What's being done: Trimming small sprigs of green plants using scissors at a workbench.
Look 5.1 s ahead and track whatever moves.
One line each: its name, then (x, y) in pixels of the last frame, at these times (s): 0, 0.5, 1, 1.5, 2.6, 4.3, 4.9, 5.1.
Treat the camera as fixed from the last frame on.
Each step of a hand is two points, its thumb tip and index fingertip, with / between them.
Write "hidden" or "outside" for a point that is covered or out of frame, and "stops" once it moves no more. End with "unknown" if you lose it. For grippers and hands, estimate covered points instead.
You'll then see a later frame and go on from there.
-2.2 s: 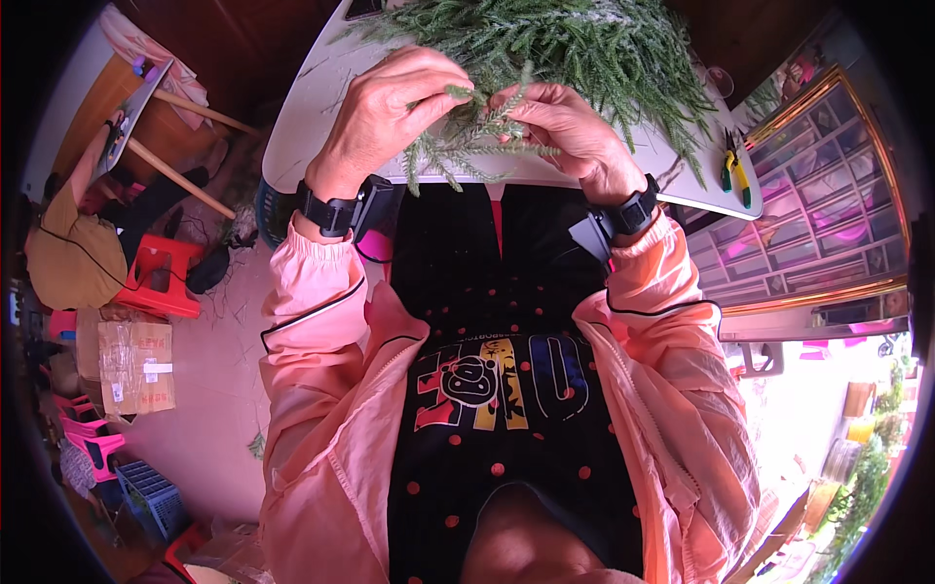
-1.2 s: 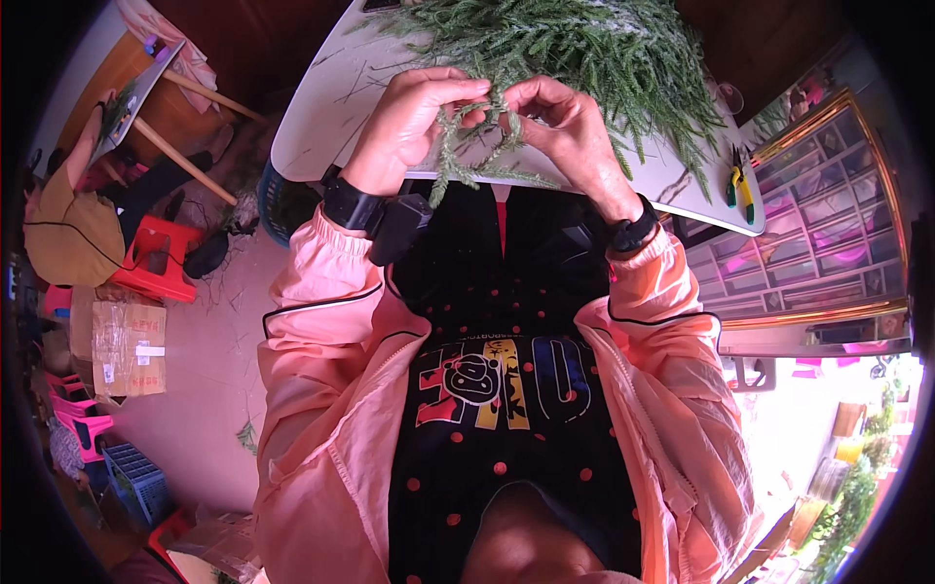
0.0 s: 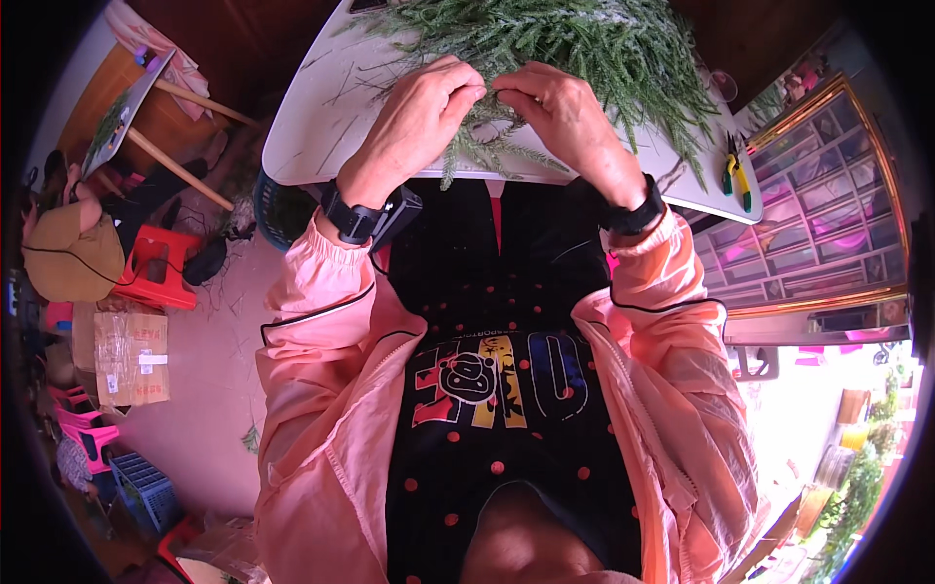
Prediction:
green plant sprig: (479, 134) (487, 141) (480, 139) (470, 106) (434, 82) (436, 82) (462, 114) (476, 126)
scissors with yellow and green handles: (733, 166) (733, 166) (733, 166) (733, 166) (779, 143) (561, 110) (544, 129) (533, 121)
left hand: (480, 91)/(478, 85) (474, 110)/(503, 91) (477, 104)/(486, 91) (441, 61)/(458, 57) (391, 39)/(400, 35) (413, 64)/(428, 52) (448, 90)/(460, 76) (471, 112)/(479, 98)
right hand: (508, 94)/(502, 82) (511, 100)/(495, 103) (510, 116)/(494, 72) (513, 78)/(508, 28) (771, 160)/(756, 133) (581, 151)/(552, 86) (564, 177)/(529, 140) (552, 167)/(517, 119)

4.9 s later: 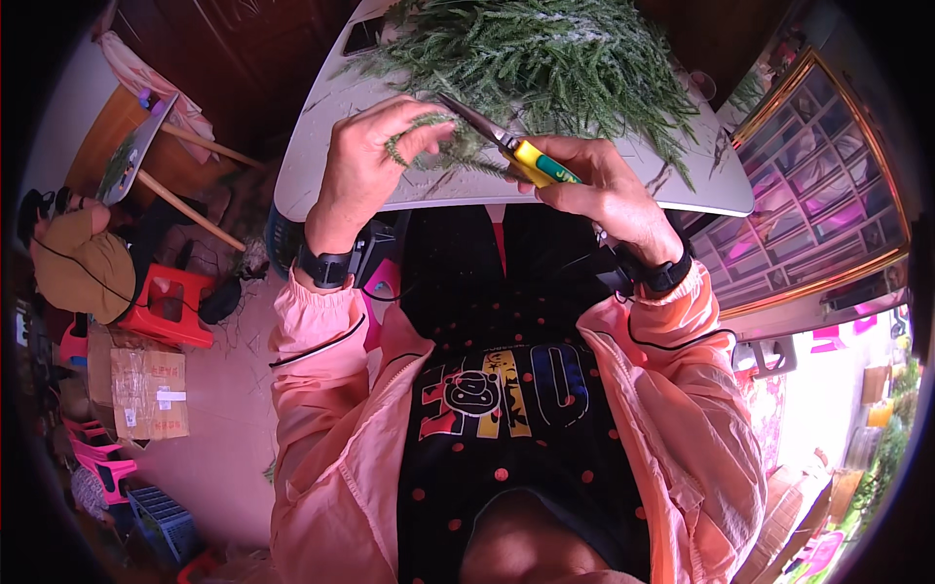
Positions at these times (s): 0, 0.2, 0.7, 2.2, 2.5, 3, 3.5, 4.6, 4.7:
green plant sprig: (450, 146) (464, 156) (456, 156) (431, 131) (216, 169) hidden hidden hidden hidden
scissors with yellow and green handles: (523, 152) (513, 146) (497, 145) (482, 89) (551, 75) (739, 150) (727, 169) stops
left hand: (435, 126)/(444, 112) (458, 143)/(464, 130) (450, 138)/(453, 133) (394, 104)/(410, 110) (178, 176)/(185, 166) (250, 221)/(258, 212) (263, 103)/(258, 87) (389, 24)/(409, 33) (385, 28)/(404, 36)
right hand: (548, 195)/(513, 164) (536, 186)/(501, 145) (514, 180)/(489, 164) (510, 88)/(469, 85) (572, 86)/(523, 71) (726, 153)/(721, 138) (719, 177)/(731, 170) outside (563, 7)/outside

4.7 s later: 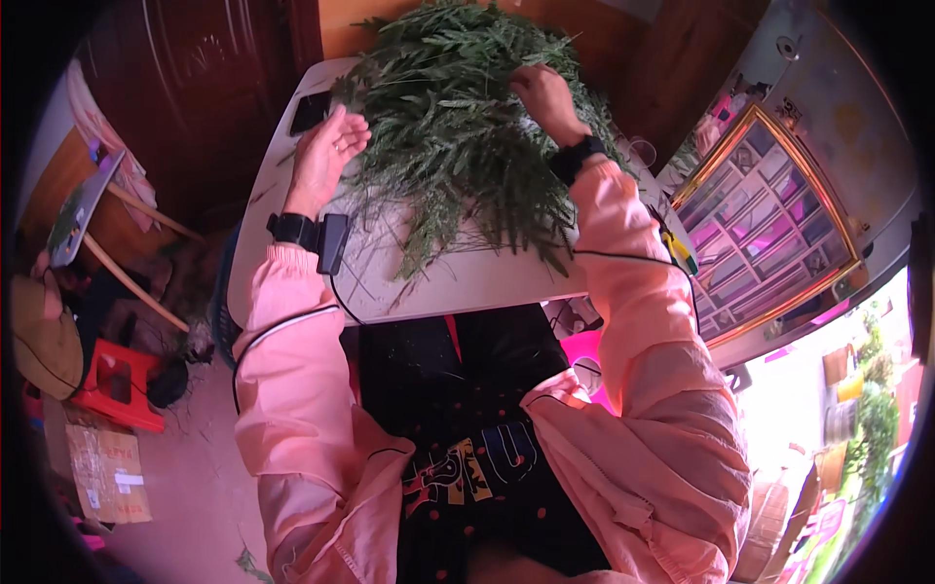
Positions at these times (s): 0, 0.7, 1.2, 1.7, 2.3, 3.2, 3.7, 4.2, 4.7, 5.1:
green plant sprig: hidden (552, 57) (613, 80) (457, 66) (401, 109) (371, 124) (376, 125) (381, 108) (360, 136) (367, 151)
left hand: (339, 113)/(357, 122) (376, 127)/(389, 132) (376, 125)/(390, 133) (381, 125)/(393, 119) (410, 146)/(418, 146) (367, 110)/(374, 100) (389, 125)/(397, 104) (391, 131)/(397, 108) (319, 96)/(352, 101) (358, 113)/(365, 104)
right hand: (513, 87)/(513, 79) (590, 82)/(589, 76) (664, 93)/(664, 90) (531, 80)/(524, 81) (439, 89)/(435, 89) (412, 165)/(393, 151) (417, 165)/(400, 158) (410, 158)/(406, 147) (402, 189)/(395, 177) (396, 187)/(396, 170)

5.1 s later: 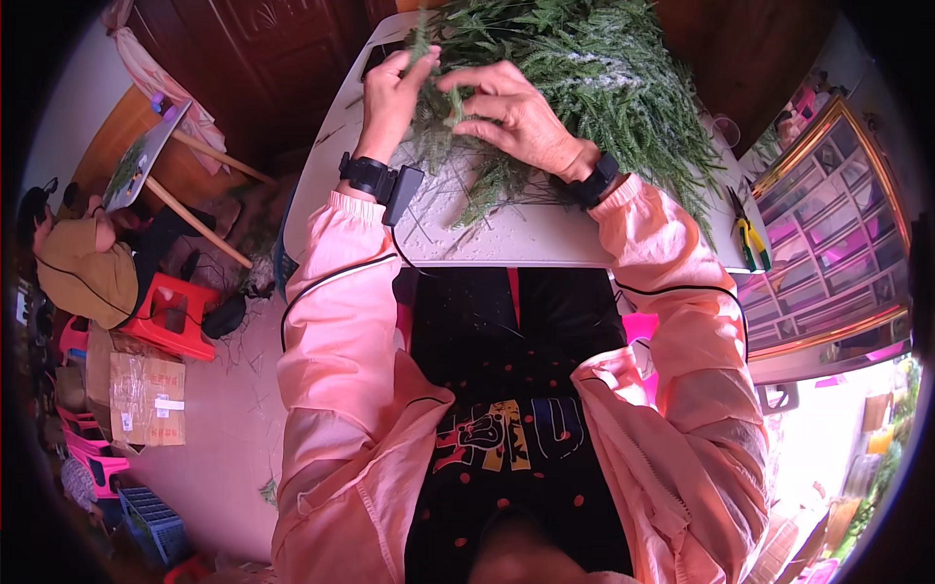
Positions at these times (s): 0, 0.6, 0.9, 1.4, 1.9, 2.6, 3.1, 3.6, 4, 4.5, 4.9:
green plant sprig: (435, 96) (469, 89) (471, 92) (477, 91) (477, 99) (475, 104) (468, 106) (475, 108) (478, 117) (473, 111) (466, 106)
left hand: (427, 59)/(434, 51) (459, 77)/(463, 63) (457, 74)/(461, 64) (464, 78)/(465, 67) (476, 97)/(478, 84) (471, 91)/(471, 75) (468, 82)/(467, 77) (472, 84)/(481, 68) (468, 106)/(485, 85) (464, 93)/(473, 80) (465, 95)/(461, 89)
right hand: (463, 132)/(464, 116) (494, 86)/(501, 73) (495, 85)/(498, 71) (500, 78)/(496, 73) (493, 87)/(493, 85) (496, 73)/(493, 68) (483, 89)/(482, 85) (493, 81)/(490, 83) (490, 86)/(483, 90) (484, 105)/(491, 107) (477, 109)/(478, 106)

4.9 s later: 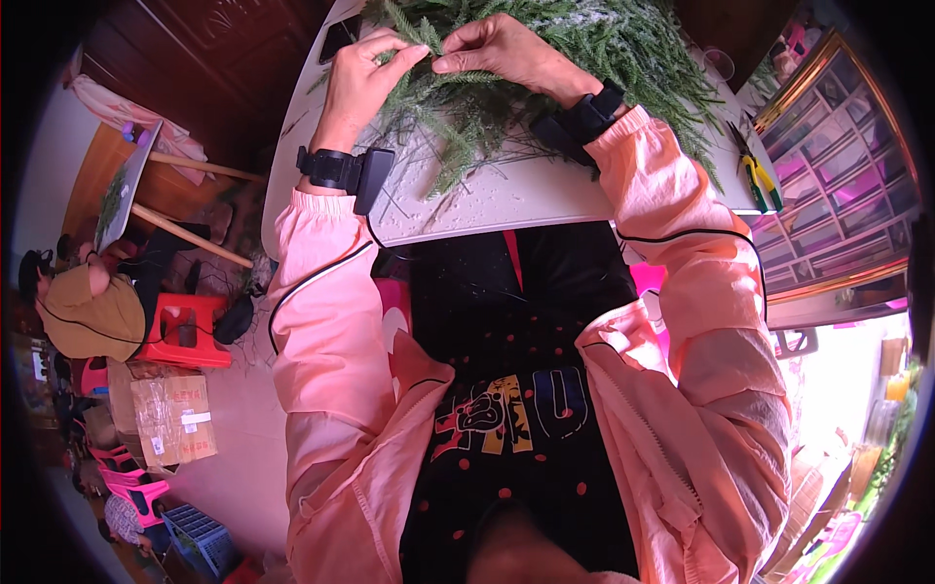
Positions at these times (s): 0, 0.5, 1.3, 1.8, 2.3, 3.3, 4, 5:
green plant sprig: (424, 67) (419, 85) (431, 76) (443, 76) (450, 86) (433, 77) (418, 67) (404, 70)
left hand: (420, 56)/(416, 51) (420, 48)/(424, 61) (428, 47)/(422, 44) (431, 53)/(435, 39) (426, 68)/(449, 52) (428, 45)/(431, 50) (407, 38)/(410, 28) (381, 20)/(386, 25)
right hand: (435, 68)/(437, 66) (436, 65)/(439, 49) (449, 45)/(444, 32) (455, 46)/(445, 58) (457, 58)/(450, 69) (442, 54)/(446, 61) (431, 56)/(443, 31) (749, 124)/(752, 117)

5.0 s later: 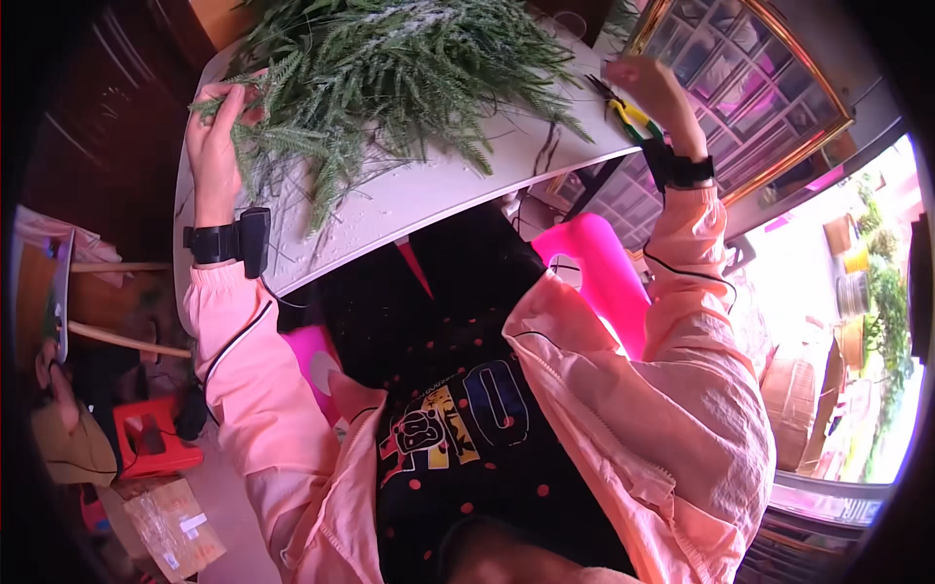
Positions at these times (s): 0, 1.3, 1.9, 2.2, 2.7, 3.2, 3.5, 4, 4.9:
scissors with yellow and green handles: (621, 109) (320, 57) (334, 62) (342, 98) (323, 93) (314, 102) (310, 101) (330, 98) (319, 101)
green plant sprig: (266, 128) (300, 119) (289, 113) (281, 110) (290, 119) (286, 123) (285, 125) (294, 127) (292, 132)
left hand: (237, 88)/(243, 91) (284, 94)/(290, 72) (272, 95)/(268, 80) (266, 93)/(261, 83) (290, 102)/(288, 88) (285, 102)/(283, 90) (284, 101)/(281, 89) (294, 106)/(291, 95) (292, 108)/(289, 97)
right hand: (606, 74)/(609, 66) (337, 63)/(316, 70) (351, 80)/(324, 68) (358, 114)/(342, 106) (336, 109)/(326, 114) (322, 113)/(318, 119) (326, 106)/(313, 116) (346, 102)/(335, 114) (330, 126)/(326, 122)

